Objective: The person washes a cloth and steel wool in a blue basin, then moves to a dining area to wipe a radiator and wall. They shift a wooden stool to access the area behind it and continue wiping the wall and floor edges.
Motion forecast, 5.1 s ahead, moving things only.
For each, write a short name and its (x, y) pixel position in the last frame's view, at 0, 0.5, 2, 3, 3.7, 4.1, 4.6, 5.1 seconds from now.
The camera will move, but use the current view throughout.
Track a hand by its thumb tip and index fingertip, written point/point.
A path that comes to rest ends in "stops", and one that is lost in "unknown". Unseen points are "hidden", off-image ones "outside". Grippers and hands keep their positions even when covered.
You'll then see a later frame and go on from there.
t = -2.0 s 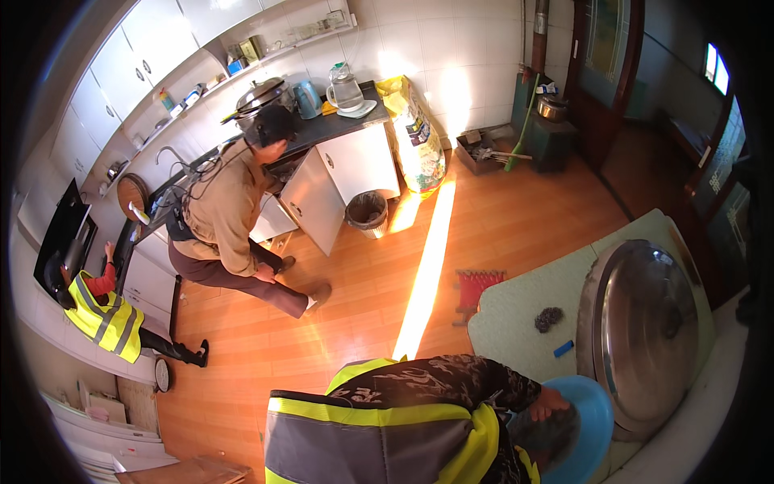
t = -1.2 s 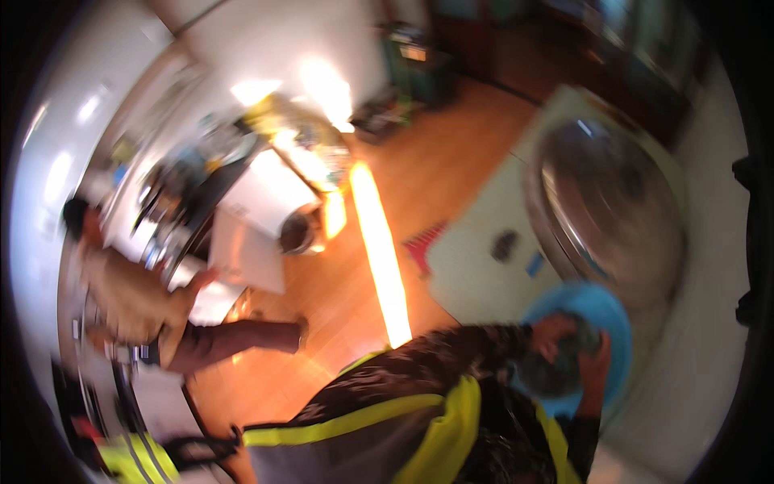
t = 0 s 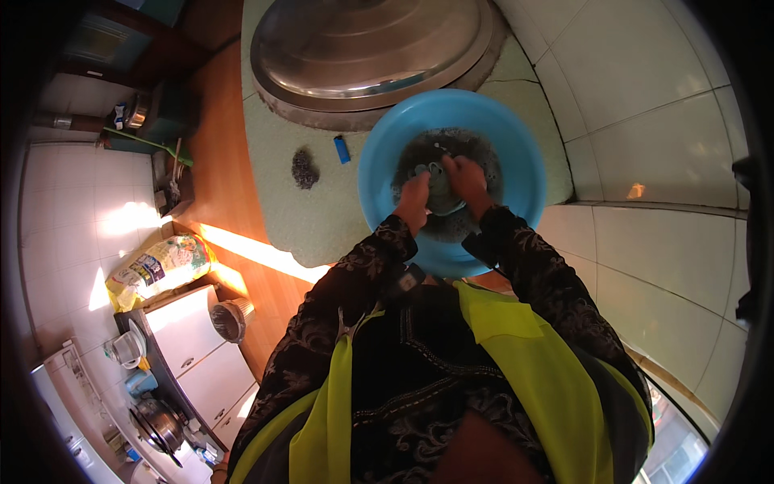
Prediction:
green cloth: (439, 188) (427, 193) (439, 175) (461, 164) (476, 205) (523, 210) (509, 216) (437, 199)
steel wool scrubber: (305, 168) (305, 168) (305, 168) (305, 168) (305, 168) (305, 168) (266, 270) (248, 341)
left hand: (425, 176)/(428, 176) (418, 171)/(426, 177) (437, 171)/(439, 160) (460, 153)/(453, 144) (481, 198)/(473, 185) (335, 142)/(324, 125) (314, 219)/(314, 217) (241, 331)/(242, 333)
right hand: (444, 164)/(452, 158) (421, 196)/(426, 194) (426, 170)/(434, 164) (474, 148)/(461, 145) (465, 203)/(460, 185) (538, 196)/(522, 190) (528, 203)/(509, 196) (456, 180)/(435, 176)

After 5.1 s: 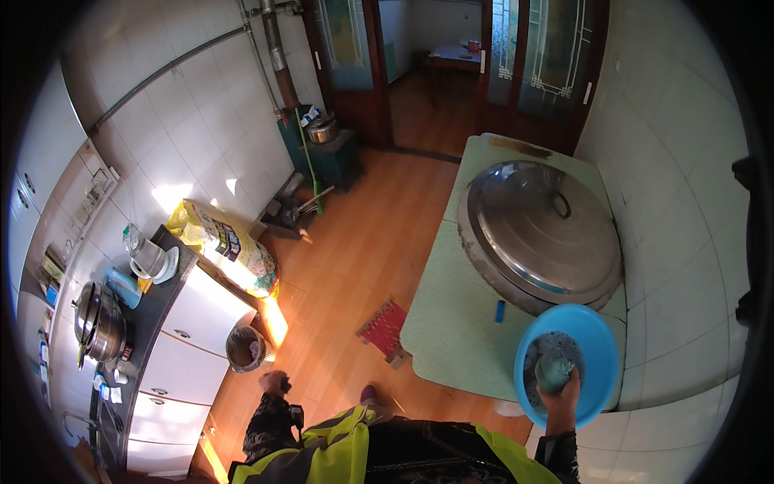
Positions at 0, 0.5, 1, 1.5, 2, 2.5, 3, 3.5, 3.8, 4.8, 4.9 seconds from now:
green cloth: (554, 371) (456, 324) (458, 348) (425, 200) (384, 124) (389, 98) (417, 80) (430, 71) (426, 60) (402, 52) (403, 49)
steel wool scrubber: (284, 385) (240, 384) (247, 282) (282, 210) (315, 155) (382, 102) (409, 75) (420, 66) (414, 60) (398, 53) (398, 51)
left hand: (283, 372)/(283, 374) (239, 375)/(241, 376) (246, 277)/(247, 279) (243, 245)/(243, 246) (318, 154)/(318, 155) (386, 108)/(391, 106) (418, 76)/(422, 78) (425, 66)/(427, 66) (416, 59)/(415, 59) (397, 52)/(394, 54) (398, 49)/(393, 52)
right hand: (573, 363)/(561, 356) (473, 317)/(466, 315) (474, 340)/(468, 342) (439, 200)/(434, 197) (413, 108)/(408, 109) (397, 78)/(396, 81) (439, 92)/(433, 97) (439, 69)/(438, 72) (434, 57)/(433, 60) (403, 49)/(402, 50) (400, 47)/(399, 48)

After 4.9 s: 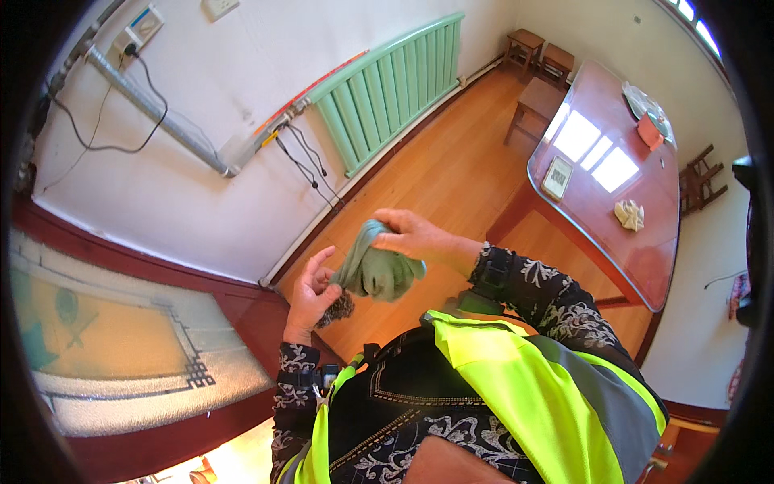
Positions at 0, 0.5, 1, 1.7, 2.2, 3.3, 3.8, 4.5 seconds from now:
green cloth: (379, 266) (344, 179) (409, 76) (492, 59) (524, 72) (502, 85) (481, 72) (471, 68)
steel wool scrubber: (336, 307) (334, 203) (386, 105) (420, 42) (450, 22) hidden hidden hidden
left hand: (344, 287)/(336, 255) (335, 177)/(333, 167) (396, 103)/(402, 89) (426, 40)/(425, 38) (453, 23)/(452, 18) (433, 39)/(421, 32) (430, 29)/(416, 24) (430, 25)/(416, 20)
right hand: (372, 244)/(369, 236) (379, 155)/(376, 164) (404, 82)/(402, 73) (497, 53)/(490, 52) (524, 68)/(519, 70) (502, 84)/(502, 87) (483, 70)/(485, 70) (472, 66)/(472, 67)

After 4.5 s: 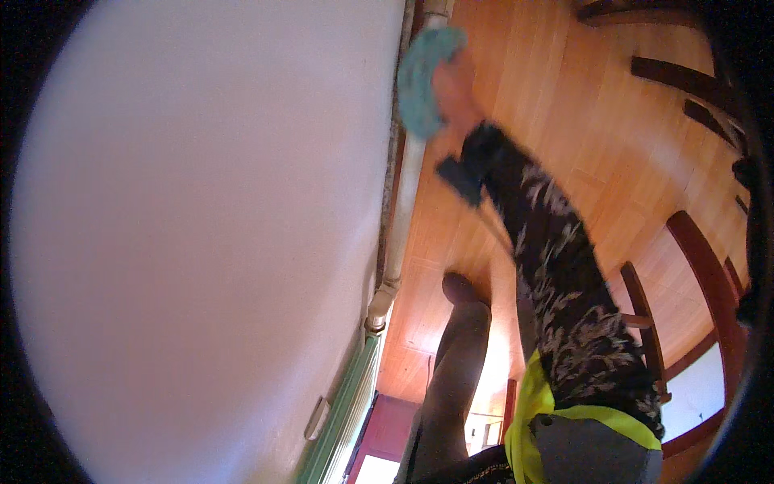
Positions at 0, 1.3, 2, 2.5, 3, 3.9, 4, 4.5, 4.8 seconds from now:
green cloth: (423, 80) (391, 258) (391, 257) (444, 244) (398, 251) (391, 253) (408, 242) (436, 215) (418, 206)
left hand: outside outside outside outside outside outside outside (328, 472)/(307, 470) (337, 456)/(321, 452)
right hand: (425, 71)/(426, 63) (385, 251)/(392, 237) (388, 261)/(389, 245) (441, 248)/(436, 237) (391, 257)/(389, 245) (384, 263)/(391, 249) (399, 258)/(409, 249) (425, 221)/(430, 220) (403, 212)/(407, 212)

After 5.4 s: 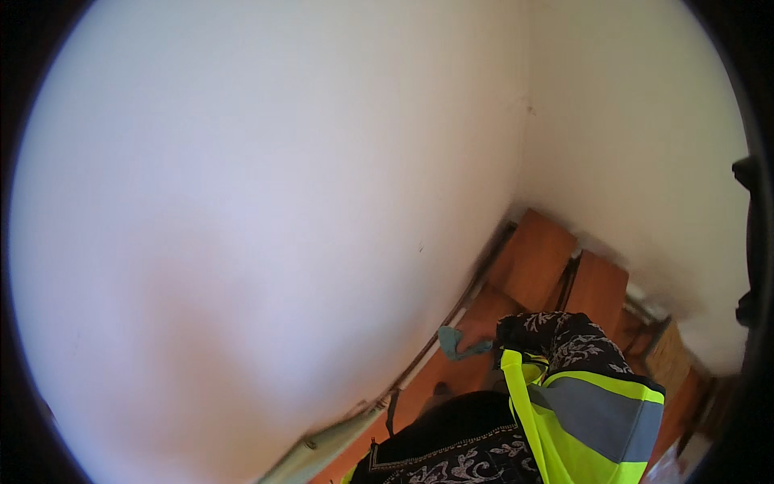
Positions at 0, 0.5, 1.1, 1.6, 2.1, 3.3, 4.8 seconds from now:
green cloth: (457, 344) (432, 382) (368, 455) (375, 477) (391, 462) (407, 420) (412, 421)
steel wool scrubber: hidden outside (396, 476) (390, 471) hidden hidden hidden
dark wooden stool: (589, 449) (589, 449) (589, 449) (589, 449) (589, 449) outside outside
left hand: outside/(290, 482) outside (376, 472)/(365, 465) (380, 477)/(376, 474) (398, 462)/(390, 464) outside (506, 446)/(508, 443)
right hand: (457, 354)/(454, 351) (438, 388)/(425, 385) (377, 459)/(360, 447) (365, 461)/(360, 456) (384, 457)/(394, 457) (400, 421)/(406, 419) (406, 424)/(410, 421)

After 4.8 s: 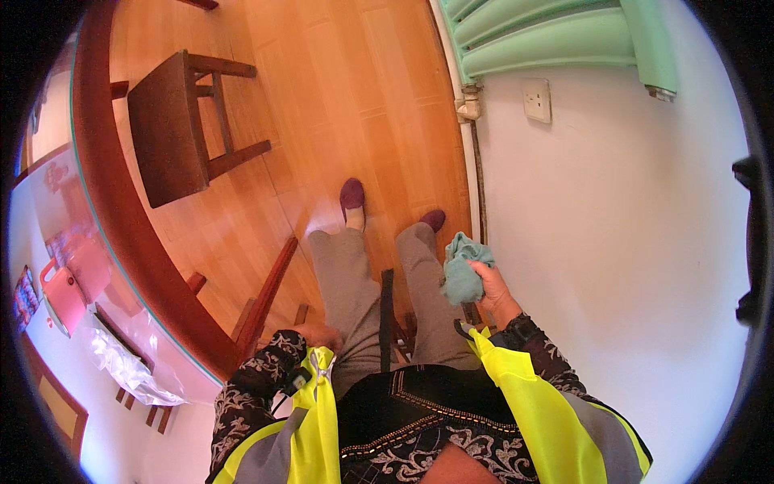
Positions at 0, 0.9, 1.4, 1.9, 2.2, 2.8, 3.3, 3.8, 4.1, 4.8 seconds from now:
green cloth: (464, 269) (433, 227) (405, 135) (446, 105) (509, 58) (562, 102) (545, 143) (547, 143) (564, 126) (577, 122)
steel wool scrubber: hidden (467, 265) (505, 263) (557, 280) (554, 347) (584, 360) (585, 360) (590, 354) stops
left hand: (330, 363)/(330, 359) (428, 216)/(435, 203) (394, 107)/(409, 109) (443, 84)/(455, 74) (509, 73)/(498, 45) (542, 107)/(573, 102) (541, 132)/(564, 134) (540, 112)/(584, 109) (537, 106)/(581, 98) (549, 108)/(589, 109)
right hand: (469, 261)/(462, 254) (480, 222)/(460, 223) (517, 228)/(506, 217) (563, 288)/(566, 242) (544, 372)/(564, 303) (577, 387)/(597, 319) (582, 380)/(605, 317) (582, 368)/(607, 316) (578, 365)/(604, 311) (574, 358)/(601, 318)

